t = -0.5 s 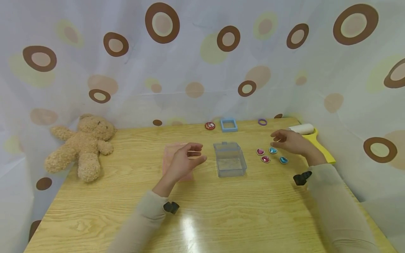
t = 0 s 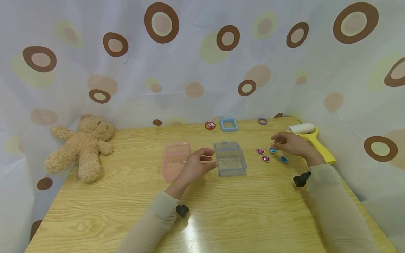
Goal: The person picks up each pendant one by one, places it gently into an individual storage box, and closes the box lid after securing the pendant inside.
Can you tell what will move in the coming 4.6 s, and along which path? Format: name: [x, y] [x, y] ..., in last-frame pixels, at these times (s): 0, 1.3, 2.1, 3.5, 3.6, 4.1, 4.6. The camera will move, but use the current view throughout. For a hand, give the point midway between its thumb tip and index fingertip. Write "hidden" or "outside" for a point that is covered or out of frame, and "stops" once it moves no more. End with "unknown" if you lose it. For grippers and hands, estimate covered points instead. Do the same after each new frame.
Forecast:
blue heart-shaped gem pendant: [273, 150] [272, 150] [269, 147] [236, 155] [236, 156] [233, 161] [232, 163]
right hand: [273, 142] [273, 149] [269, 147] [239, 154] [238, 156] [236, 160] [235, 163]

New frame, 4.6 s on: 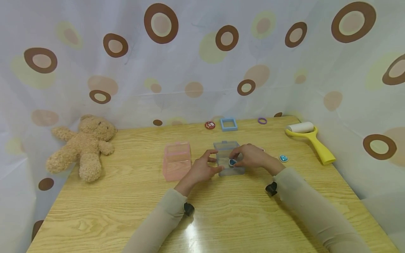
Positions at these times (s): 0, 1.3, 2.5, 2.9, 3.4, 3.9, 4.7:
right hand: [235, 162] [246, 149] [272, 149] [279, 151] [283, 155] [282, 157] [280, 154]

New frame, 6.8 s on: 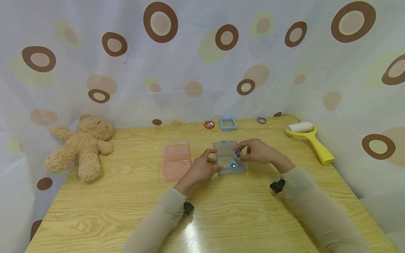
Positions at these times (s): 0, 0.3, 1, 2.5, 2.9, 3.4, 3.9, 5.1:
blue oval gem pendant: [237, 155] [233, 159] [226, 162] stops
left hand: [224, 157] [224, 156] [224, 156] [207, 154] [191, 152] [175, 152] [169, 155] [172, 162]
right hand: [239, 154] [235, 158] [234, 160] [250, 144] [254, 142] [259, 142] [262, 145] [260, 149]

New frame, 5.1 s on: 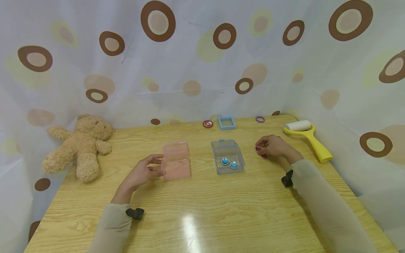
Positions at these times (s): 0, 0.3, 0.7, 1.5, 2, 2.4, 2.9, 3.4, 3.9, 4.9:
pink heart-shaped gem pendant: [258, 148] [258, 147] [256, 144] [238, 145] [223, 149] [211, 150] [199, 152] [188, 157] [181, 162] [177, 169]
right hand: [259, 148] [259, 147] [257, 145] [240, 145] [225, 150] [215, 151] [203, 152] [192, 157] [186, 163] [184, 164]

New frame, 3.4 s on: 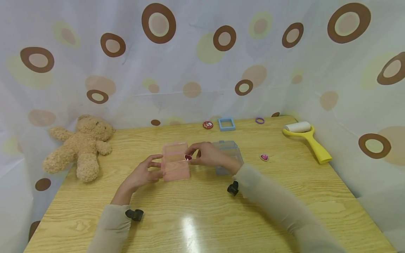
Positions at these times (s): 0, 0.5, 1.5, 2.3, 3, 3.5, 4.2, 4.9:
pink heart-shaped gem pendant: [188, 157] [181, 163] [176, 169] stops
right hand: [192, 157] [185, 164] [184, 165] [189, 157] [206, 147] [223, 142] [242, 142] [257, 147]

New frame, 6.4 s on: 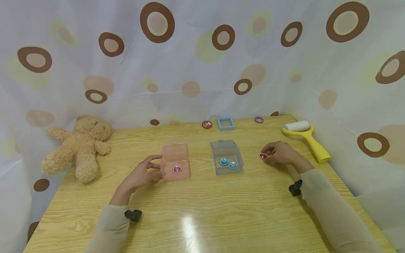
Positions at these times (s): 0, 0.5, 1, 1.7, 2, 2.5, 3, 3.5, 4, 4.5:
pink oval gem pendant: [263, 155] [262, 154] [256, 148] [238, 147] [228, 149] [212, 151] [199, 155] [185, 159] [179, 165] [178, 167]
right hand: [265, 155] [264, 154] [258, 149] [241, 148] [231, 150] [216, 152] [203, 155] [191, 159] [185, 164] [184, 166]

